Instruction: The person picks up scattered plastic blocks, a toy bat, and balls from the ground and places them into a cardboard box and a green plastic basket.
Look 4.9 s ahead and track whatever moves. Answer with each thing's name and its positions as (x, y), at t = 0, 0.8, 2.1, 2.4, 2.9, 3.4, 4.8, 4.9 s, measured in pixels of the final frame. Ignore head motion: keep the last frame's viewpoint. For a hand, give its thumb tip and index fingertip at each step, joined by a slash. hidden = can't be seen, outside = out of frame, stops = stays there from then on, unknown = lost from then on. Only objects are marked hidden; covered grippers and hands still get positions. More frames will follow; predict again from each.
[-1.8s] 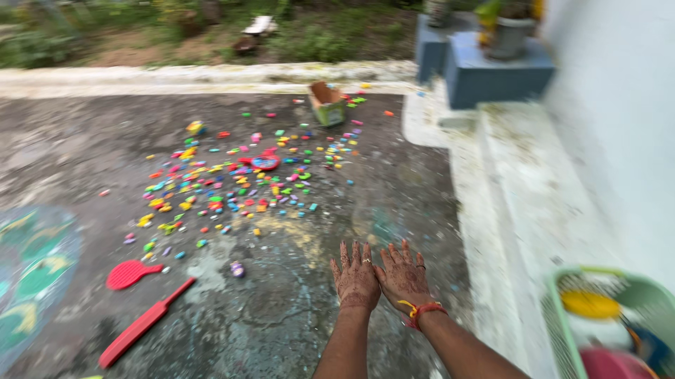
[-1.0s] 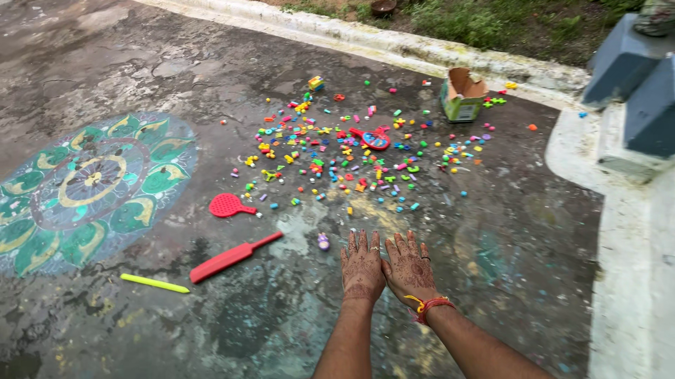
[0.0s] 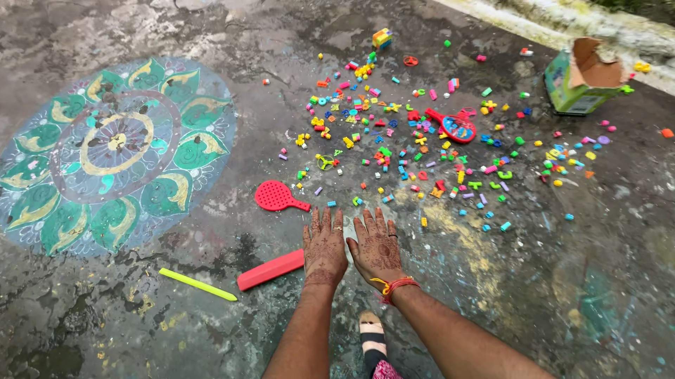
red plastic cricket bat: (285, 264) (285, 264) (294, 257) (297, 244) (303, 233) (308, 232) (344, 218) (347, 215)
left hand: (344, 242)/(338, 210) (289, 233)/(292, 212) (297, 269)/(302, 245) (293, 254)/(294, 230) (290, 226)/(286, 225) (297, 224)/(295, 222) (316, 196)/(326, 200) (320, 192)/(332, 198)
right hand: (349, 240)/(358, 218) (310, 236)/(316, 217) (321, 256)/(317, 245) (323, 250)/(320, 242) (327, 244)/(328, 234) (312, 246)/(312, 221) (345, 236)/(356, 199) (343, 234)/(360, 196)

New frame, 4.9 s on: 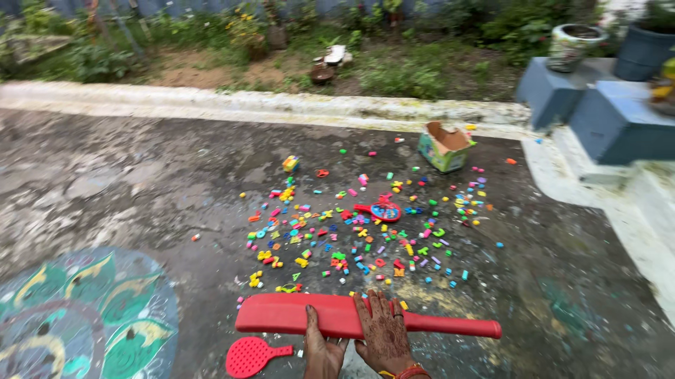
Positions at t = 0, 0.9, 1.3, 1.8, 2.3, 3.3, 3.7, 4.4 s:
red plastic cricket bat: (351, 318) (415, 332) (509, 356) outside outside outside outside outside
left hand: (310, 308)/(320, 308) (377, 296)/(388, 306) (463, 311)/(469, 323) (616, 365)/(596, 359) outside outside outside outside
right hand: (360, 341)/(358, 291) (429, 370)/(430, 321) outside/(536, 355) outside outside outside outside outside

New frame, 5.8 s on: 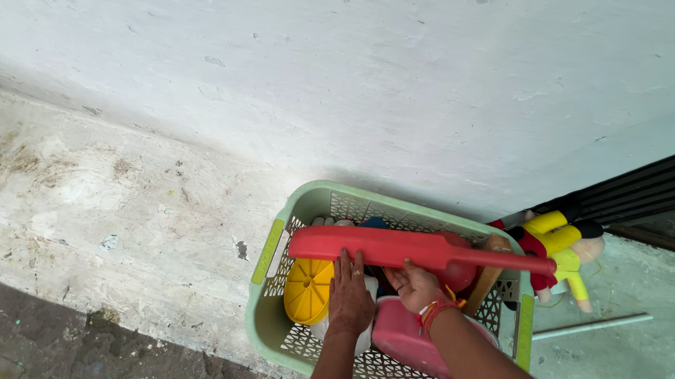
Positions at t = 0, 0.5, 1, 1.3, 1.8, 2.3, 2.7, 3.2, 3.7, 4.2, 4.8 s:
red plastic cricket bat: (411, 251) (414, 247) (426, 243) (395, 244) stops
round pink container with orange strap: (411, 337) (411, 337) (411, 337) (441, 343) (438, 363) (427, 376) (395, 357) (388, 356) stops
left hand: (362, 292)/(353, 250) (356, 293)/(363, 246) (373, 287)/(371, 250) (402, 324)/(404, 294) (384, 356)/(384, 328) (385, 369)/(379, 319) (366, 354)/(361, 303) (306, 355)/(290, 319) outside outside outside
right hand: (406, 259)/(403, 257) (389, 265)/(385, 235) (396, 271)/(391, 233) (410, 317)/(432, 284) (395, 363)/(403, 343) (389, 377)/(408, 310) (373, 369)/(397, 309) (316, 368)/(316, 328) outside outside outside

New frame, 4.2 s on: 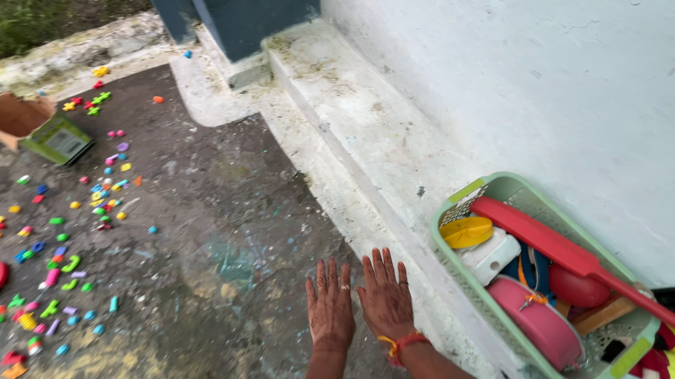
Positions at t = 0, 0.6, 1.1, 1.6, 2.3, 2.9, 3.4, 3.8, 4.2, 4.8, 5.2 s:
left hand: (346, 297)/(344, 265) (262, 346)/(248, 301) outside/(180, 358) outside outside outside outside outside outside outside outside
right hand: (361, 290)/(368, 257) (273, 340)/(298, 294) outside/(246, 336) outside/(213, 373) outside outside outside outside outside outside outside

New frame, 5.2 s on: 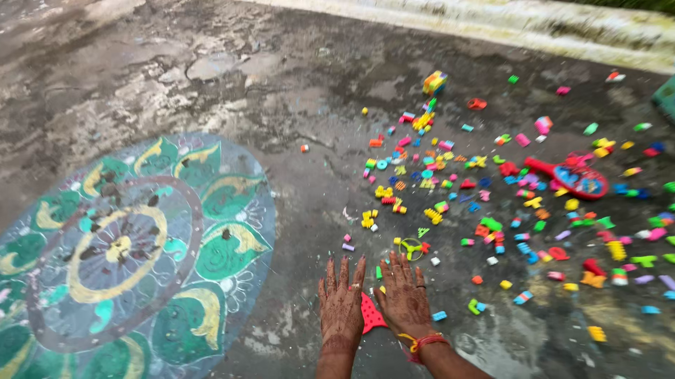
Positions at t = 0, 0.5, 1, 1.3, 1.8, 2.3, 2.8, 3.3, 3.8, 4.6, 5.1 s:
red Spider-Man paddle with perforated back: (368, 314) (368, 314) (344, 319) (344, 317) (347, 310) (370, 294) (392, 273) (435, 247) (535, 231) outside hidden
left hand: (352, 298)/(361, 259) (349, 317)/(345, 292) (348, 338)/(345, 301) (349, 332)/(345, 301) (358, 316)/(339, 297) (345, 283)/(337, 278) (365, 273)/(359, 270) (414, 264)/(398, 253) (471, 258)/(450, 245) outside outside
right hand: (375, 292)/(385, 262) (359, 316)/(366, 293) (368, 328)/(367, 304) (374, 328)/(366, 304) (381, 323)/(373, 300) (397, 307)/(402, 284) (429, 274)/(414, 267) (479, 268)/(461, 259) (558, 258)/(536, 249) outside outside

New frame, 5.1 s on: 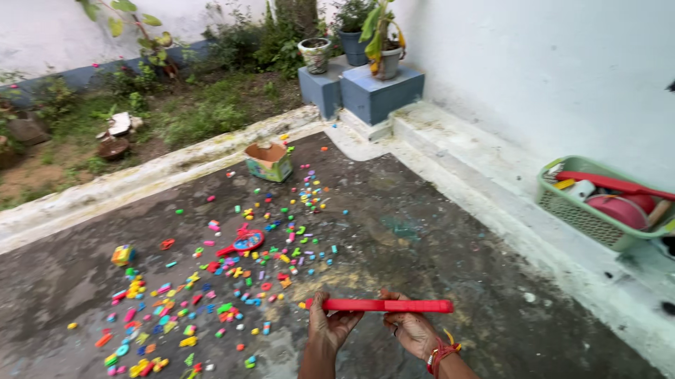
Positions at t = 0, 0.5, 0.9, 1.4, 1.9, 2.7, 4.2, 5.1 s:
red Spider-Man paddle with perforated back: (356, 305) (444, 251) (473, 226) (502, 191) (550, 173) (583, 169) (613, 209) (630, 207)
left hand: (320, 292)/(337, 296) (429, 268)/(422, 253) (466, 235)/(460, 234) (498, 197)/(494, 197) (533, 175)/(507, 173) (553, 159)/(539, 174) (593, 190)/(595, 202) (626, 193)/(620, 184)
right hand: (386, 315)/(385, 296) (486, 271)/(487, 270) (510, 248)/(510, 248) (541, 218)/(531, 222) (588, 193)/(580, 199) (621, 181)/(612, 189) (647, 229)/(636, 234) (619, 231)/(631, 226)

